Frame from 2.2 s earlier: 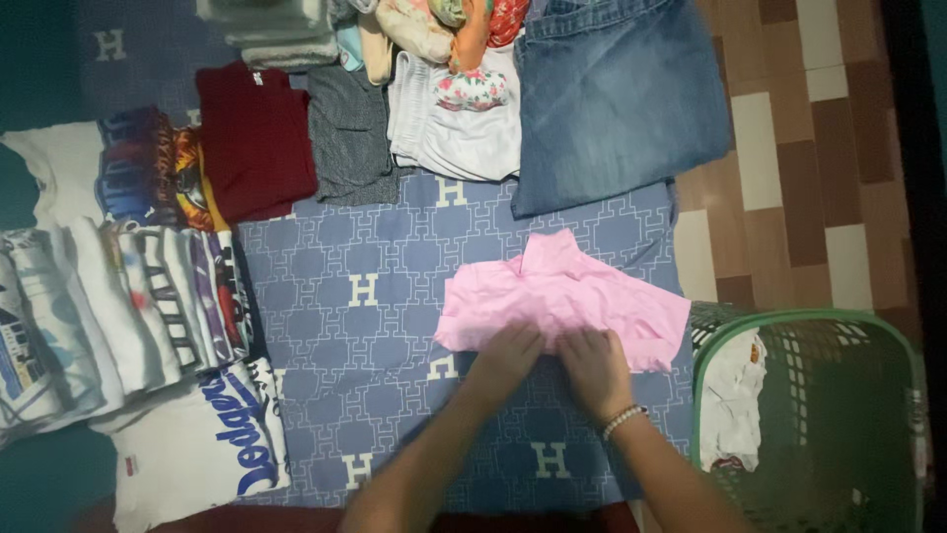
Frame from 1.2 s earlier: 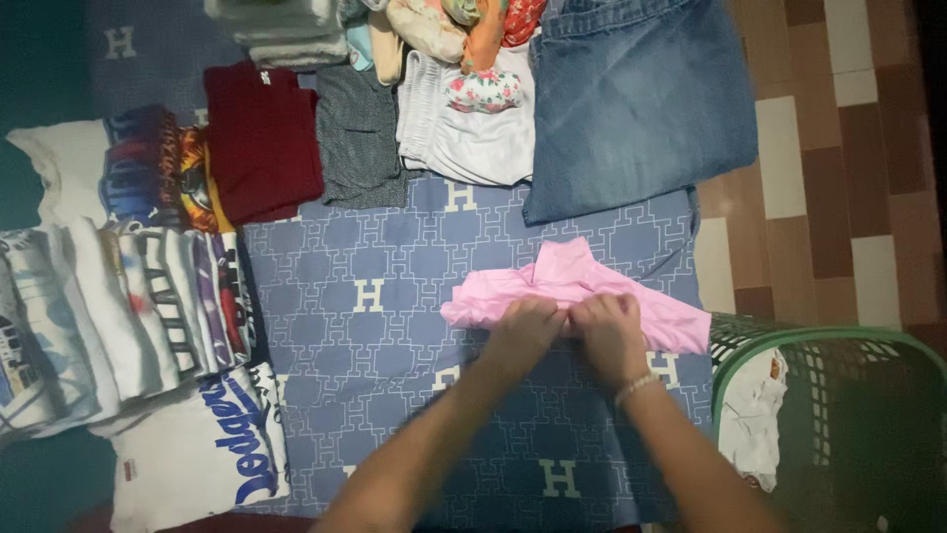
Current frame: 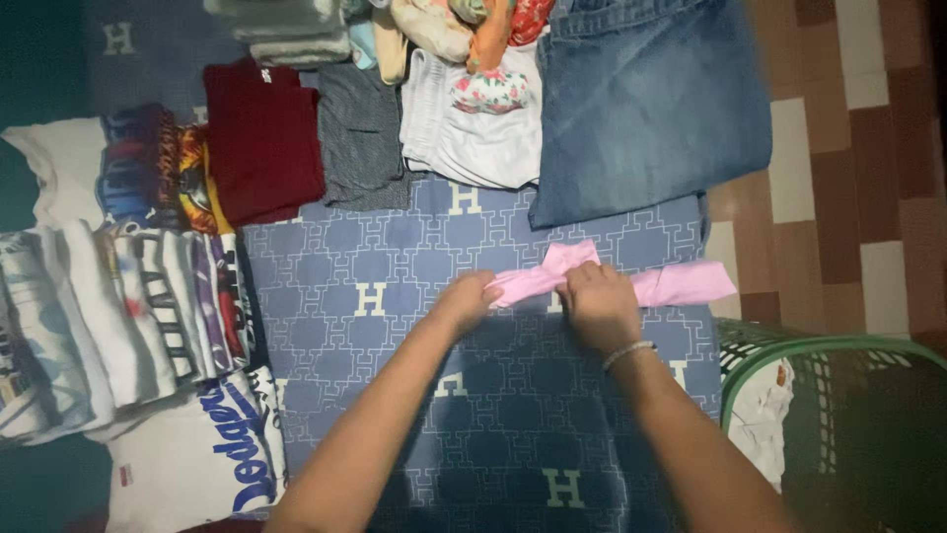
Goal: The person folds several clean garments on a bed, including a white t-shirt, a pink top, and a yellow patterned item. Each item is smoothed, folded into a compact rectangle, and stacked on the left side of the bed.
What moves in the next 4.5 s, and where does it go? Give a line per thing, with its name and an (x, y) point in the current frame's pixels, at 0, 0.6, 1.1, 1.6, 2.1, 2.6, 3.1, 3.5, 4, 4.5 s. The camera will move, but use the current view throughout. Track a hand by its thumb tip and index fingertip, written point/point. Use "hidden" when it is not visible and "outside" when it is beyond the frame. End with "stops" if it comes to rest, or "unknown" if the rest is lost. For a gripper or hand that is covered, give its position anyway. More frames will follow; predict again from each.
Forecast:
small pink garment: (577, 275) (599, 323) (650, 363) (650, 370) (645, 389) (608, 376) (629, 397) (694, 422) (600, 373) (689, 396)
left hand: (500, 288)/(497, 281) (593, 312)/(582, 310) (641, 427)/(644, 397) (683, 418)/(667, 384) (654, 416)/(654, 368) (592, 357)/(583, 347) (631, 382)/(645, 366) (682, 484)/(703, 458) (581, 340)/(571, 329) (673, 445)/(673, 421)
right hand: (559, 281)/(570, 279) (608, 300)/(589, 282) (692, 309)/(645, 306) (661, 357)/(651, 314) (696, 428)/(678, 331) (625, 445)/(630, 420) (683, 432)/(697, 423) (727, 403)/(730, 374) (637, 466)/(650, 450) (759, 409)/(778, 424)

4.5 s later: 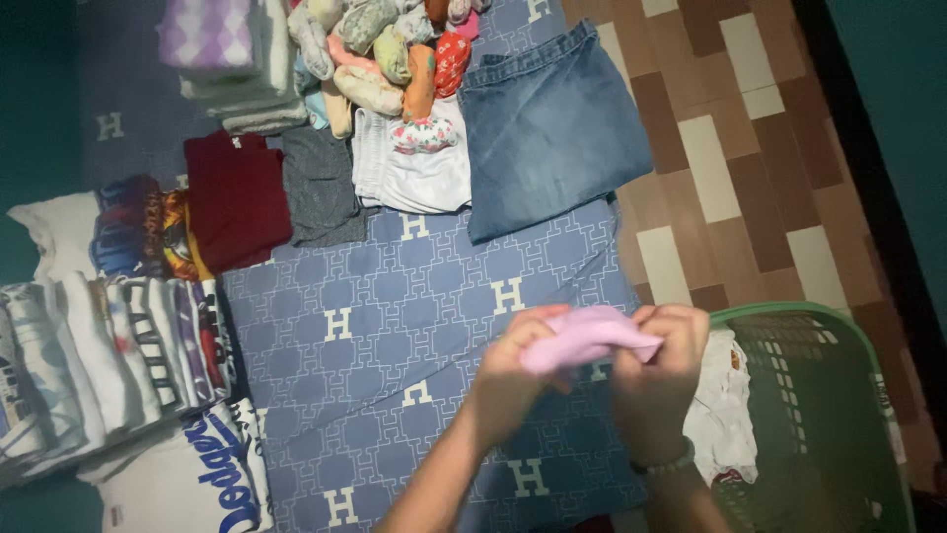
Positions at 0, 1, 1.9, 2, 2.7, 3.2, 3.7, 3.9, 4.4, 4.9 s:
small pink garment: (589, 338) (547, 360) (451, 233) (430, 188) outside stops
white t-shirt with black print: (724, 407) (724, 407) (724, 407) (724, 407) (724, 407) (724, 407) (733, 382) (774, 370) (703, 387) (780, 377)
left hand: (569, 368)/(564, 347) (516, 325)/(498, 317) (419, 181)/(430, 192) (389, 137)/(407, 150) (670, 363)/(674, 313) (678, 365)/(681, 325) (687, 371)/(687, 328) (722, 399)/(734, 337) (696, 374)/(695, 345) (736, 414)/(729, 352)
right hand: (629, 331)/(638, 335) (546, 393)/(567, 344) (532, 339)/(558, 304) (546, 348)/(571, 317) (687, 408)/(691, 401) (655, 390)/(646, 383) (718, 387)/(702, 379) (757, 390)/(731, 379) (688, 405)/(677, 403) (823, 395)/(789, 381)

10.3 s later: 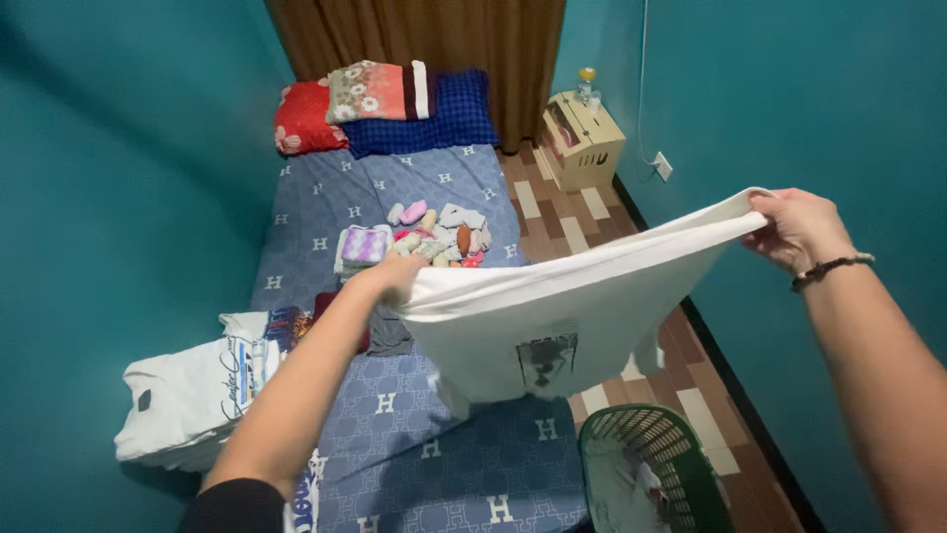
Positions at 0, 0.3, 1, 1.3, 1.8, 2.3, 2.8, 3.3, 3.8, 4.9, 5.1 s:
white t-shirt with black print: (559, 318) (559, 319) (541, 275) (528, 297) (556, 310) (526, 351) (562, 306) (530, 306) (435, 226) (460, 362) (472, 364)
left hand: (406, 290)/(427, 266) (381, 264)/(386, 259) (331, 186)/(336, 188) (332, 215)/(336, 215) (394, 233)/(399, 217) (539, 284)/(526, 260) (429, 376)/(434, 361) (316, 271)/(314, 259) (236, 228)/(239, 215) (332, 379)/(354, 390) (360, 405)/(350, 421)
right hand: (756, 193)/(752, 195) (748, 198)/(749, 194) (788, 175)/(769, 169) (748, 215)/(727, 214) (756, 231)/(758, 217) (540, 245)/(533, 249) (636, 147)/(612, 161) (687, 154)/(683, 160) (621, 192)/(612, 196) (557, 335)/(562, 344) (561, 356)/(569, 365)

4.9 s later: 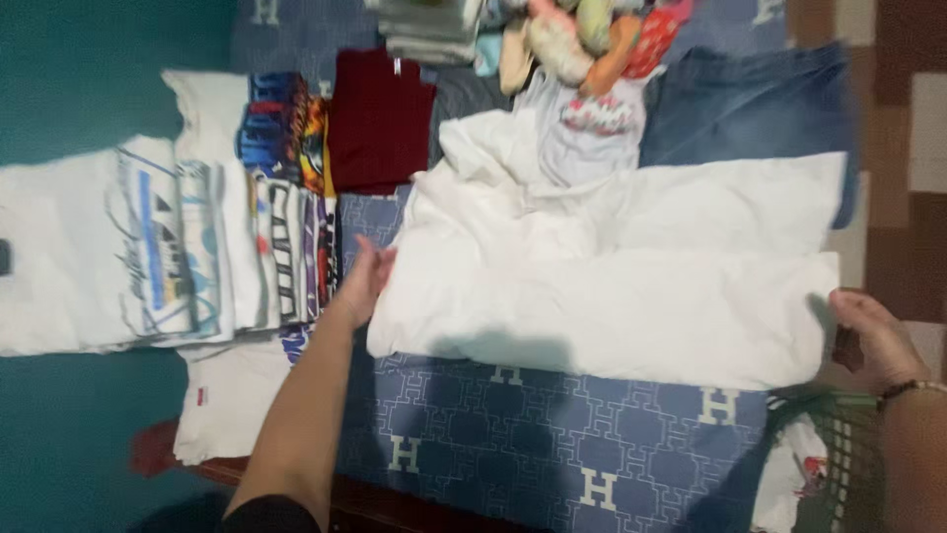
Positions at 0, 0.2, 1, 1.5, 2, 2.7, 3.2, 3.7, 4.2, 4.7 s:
white t-shirt with black print: (599, 266) (611, 262) (599, 275) (591, 295) (575, 309) (573, 314) (581, 308) (574, 306) (564, 314) (562, 309)
left hand: (366, 238)/(404, 254) (409, 281)/(393, 287) (367, 340)/(365, 344) (356, 346)/(354, 349) (383, 365)/(377, 349) (424, 328)/(402, 297) (446, 270)/(428, 265) (407, 346)/(412, 336) (427, 335)/(424, 302) (428, 343)/(411, 295)
right hand: (833, 298)/(822, 307) (797, 321)/(797, 333) (804, 378)/(809, 391) (794, 423)/(796, 430) (777, 417)/(793, 415) (742, 376)/(781, 358) (496, 284)/(507, 286) (509, 390)/(494, 373) (497, 369)/(502, 326) (512, 369)/(520, 327)

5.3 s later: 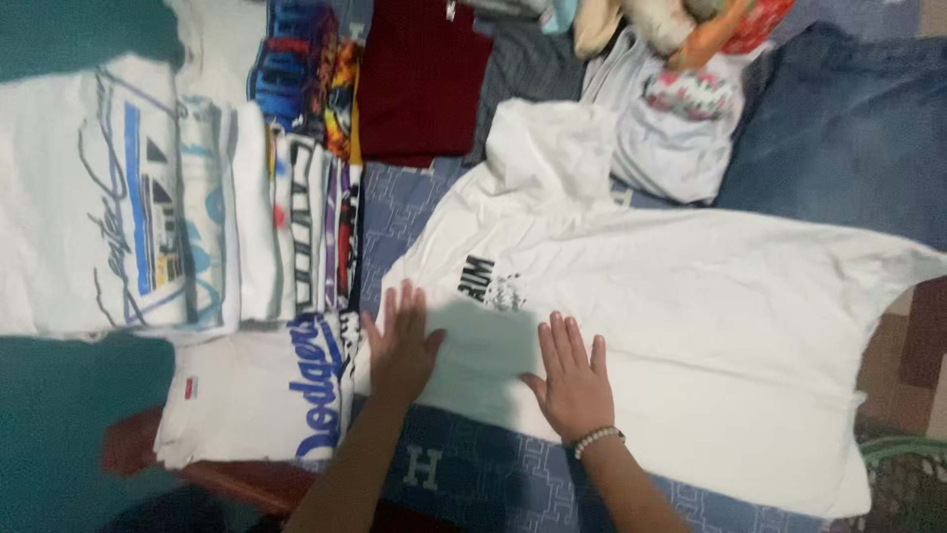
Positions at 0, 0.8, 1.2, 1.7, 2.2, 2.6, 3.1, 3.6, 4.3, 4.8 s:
white t-shirt with black print: (621, 326) (630, 327) (629, 385) (613, 393) (613, 404) (618, 406) (616, 383) (623, 363) (624, 375) (627, 379)
left hand: (446, 332)/(420, 291) (481, 174)/(466, 171) (425, 345)/(419, 314) (406, 383)/(403, 386) (389, 317)/(382, 306) (411, 264)/(387, 271) (384, 243)/(382, 236) (422, 272)/(401, 250) (426, 394)/(441, 390) (471, 318)/(474, 315)
right hand: (521, 372)/(545, 322) (913, 296)/(912, 289) (876, 457)/(859, 440) (860, 493)/(841, 485) (880, 439)/(878, 432) (851, 376)/(835, 407) (910, 367)/(895, 377) (859, 345)/(863, 355) (534, 401)/(526, 386) (557, 352)/(563, 365)

